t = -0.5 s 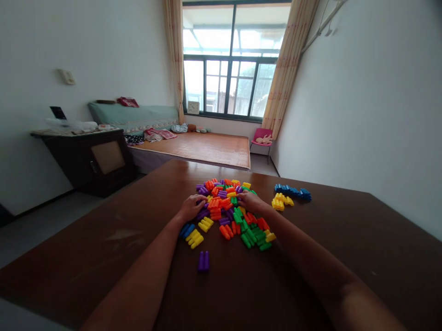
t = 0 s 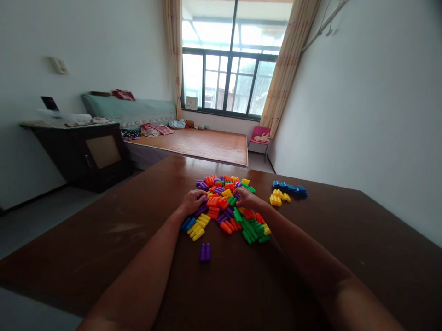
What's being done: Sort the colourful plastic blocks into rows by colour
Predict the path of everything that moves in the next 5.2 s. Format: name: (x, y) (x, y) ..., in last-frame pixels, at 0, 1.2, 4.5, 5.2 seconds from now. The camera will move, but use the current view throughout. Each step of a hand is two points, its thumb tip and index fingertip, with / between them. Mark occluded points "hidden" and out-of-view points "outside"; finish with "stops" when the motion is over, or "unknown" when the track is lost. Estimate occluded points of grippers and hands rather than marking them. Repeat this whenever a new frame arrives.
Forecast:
yellow plastic block: (267, 230) (267, 230) (267, 230) (254, 215)
right hand: (238, 204)/(234, 197) (291, 183)/(294, 184) (288, 207)/(287, 204) (247, 201)/(243, 198)

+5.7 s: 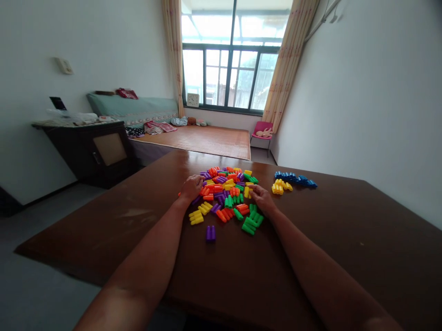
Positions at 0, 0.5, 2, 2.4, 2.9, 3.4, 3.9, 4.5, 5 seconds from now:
yellow plastic block: (247, 192) (296, 193) (286, 191) hidden hidden hidden hidden hidden hidden
yellow plastic block: hidden (229, 184) (229, 184) (229, 184) (225, 186) (271, 180) (287, 189) (286, 191) hidden
left hand: (202, 180)/(206, 179) (201, 181)/(204, 180) (194, 180)/(196, 179) (216, 186)/(220, 184) (213, 187)/(217, 187) (214, 187)/(216, 188) (215, 186)/(217, 187) (210, 180)/(211, 182) (203, 181)/(204, 182)
right hand: (247, 192)/(247, 188) (294, 192)/(295, 189) (284, 194)/(286, 190) (275, 186)/(272, 182) (226, 189)/(226, 185) (270, 181)/(273, 179) (287, 191)/(291, 188) (292, 193)/(292, 189) (293, 189)/(297, 184)

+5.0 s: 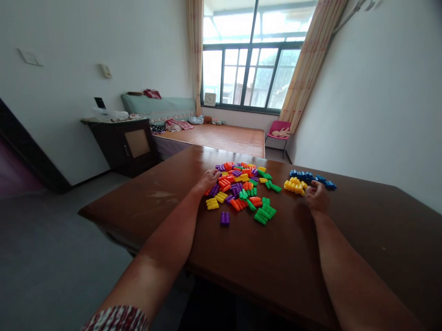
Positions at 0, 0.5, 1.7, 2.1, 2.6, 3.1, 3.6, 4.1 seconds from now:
yellow plastic block: (242, 178) (242, 178) (243, 184) (290, 173) (317, 193) (313, 187) (314, 187) hidden
yellow plastic block: hidden hidden hidden (232, 182) (233, 184) (234, 185) (236, 181) (289, 170)
left hand: (219, 172)/(219, 174) (231, 183)/(230, 184) (240, 178)/(243, 174) (232, 178)/(234, 178) (234, 180)/(235, 180) (235, 181)/(236, 181) (235, 186)/(241, 175) (237, 180)/(241, 173)
right hand: (308, 186)/(312, 182) (298, 185)/(295, 179) (248, 179)/(246, 178) (295, 171)/(296, 171) (321, 190)/(323, 192) (313, 190)/(313, 185) (286, 169)/(283, 168) (291, 171)/(292, 170)

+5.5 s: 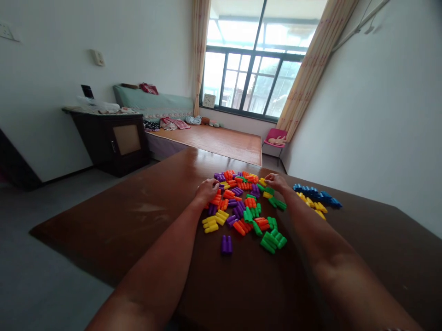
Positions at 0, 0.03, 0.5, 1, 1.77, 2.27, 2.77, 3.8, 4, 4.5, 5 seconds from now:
yellow plastic block: (262, 182) (263, 181) (337, 200) (330, 202) (320, 206) (320, 206) (320, 206) (320, 206) (320, 206) hidden hidden
yellow plastic block: (253, 177) (253, 177) (253, 177) (253, 177) hidden hidden hidden hidden (330, 217) stops
left hand: (218, 185)/(219, 185) (218, 185)/(219, 184) (218, 184)/(219, 184) (218, 184)/(219, 184) (228, 188)/(227, 192) (225, 180)/(228, 180) (222, 181)/(223, 177) (212, 178)/(214, 176) (212, 178)/(215, 176) (231, 195)/(233, 192) (228, 195)/(232, 193)
right hand: (265, 182)/(265, 181) (265, 181)/(266, 180) (336, 198)/(341, 202) unknown

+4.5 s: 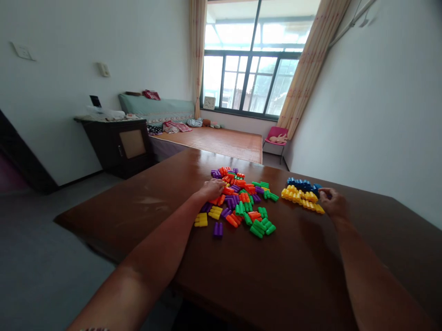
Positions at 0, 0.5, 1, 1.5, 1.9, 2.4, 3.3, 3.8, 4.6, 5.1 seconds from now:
yellow plastic block: (225, 184) (227, 184) (248, 190) (314, 195) (311, 197) hidden hidden hidden hidden hidden
yellow plastic block: (215, 212) (215, 212) (215, 212) (215, 212) (215, 212) (216, 213) (242, 200) (325, 202) hidden hidden
yellow plastic block: (201, 220) (201, 220) (201, 220) (201, 220) (201, 220) (201, 220) (201, 220) (201, 220) (201, 220) (203, 211)
left hand: (224, 189)/(227, 186) (222, 189)/(225, 187) (243, 191)/(241, 189) (228, 179)/(227, 178) (224, 182)/(224, 181) (218, 215)/(223, 209) (244, 203)/(244, 195) (228, 183)/(230, 182) (216, 179)/(218, 178) (214, 179)/(215, 178)
right hand: (320, 193)/(319, 191) (297, 184)/(295, 183) (250, 191)/(246, 187) (316, 192)/(320, 194) (311, 196)/(313, 199) (309, 186)/(307, 184) (244, 201)/(246, 199) (327, 200)/(333, 203) (233, 214)/(227, 211) (205, 215)/(204, 212)

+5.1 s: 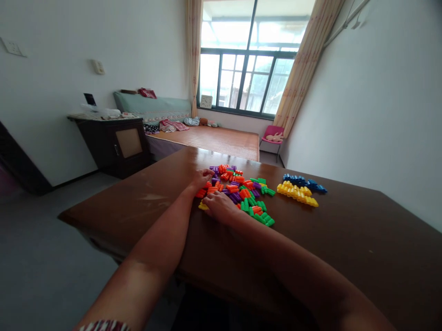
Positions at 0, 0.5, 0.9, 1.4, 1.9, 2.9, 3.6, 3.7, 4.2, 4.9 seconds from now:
yellow plastic block: (204, 206) (322, 189) (322, 199) (316, 197) hidden hidden hidden hidden hidden hidden
yellow plastic block: hidden hidden hidden hidden hidden (264, 184) (263, 185) (261, 185) (256, 183) (325, 194)
right hand: (206, 210)/(205, 208) (323, 185)/(322, 187) (325, 200)/(327, 202) (321, 192)/(323, 198) (306, 208)/(294, 203) (282, 196)/(277, 191) (264, 185)/(264, 185) (260, 186)/(262, 186) (254, 186)/(256, 182) (327, 193)/(330, 192)

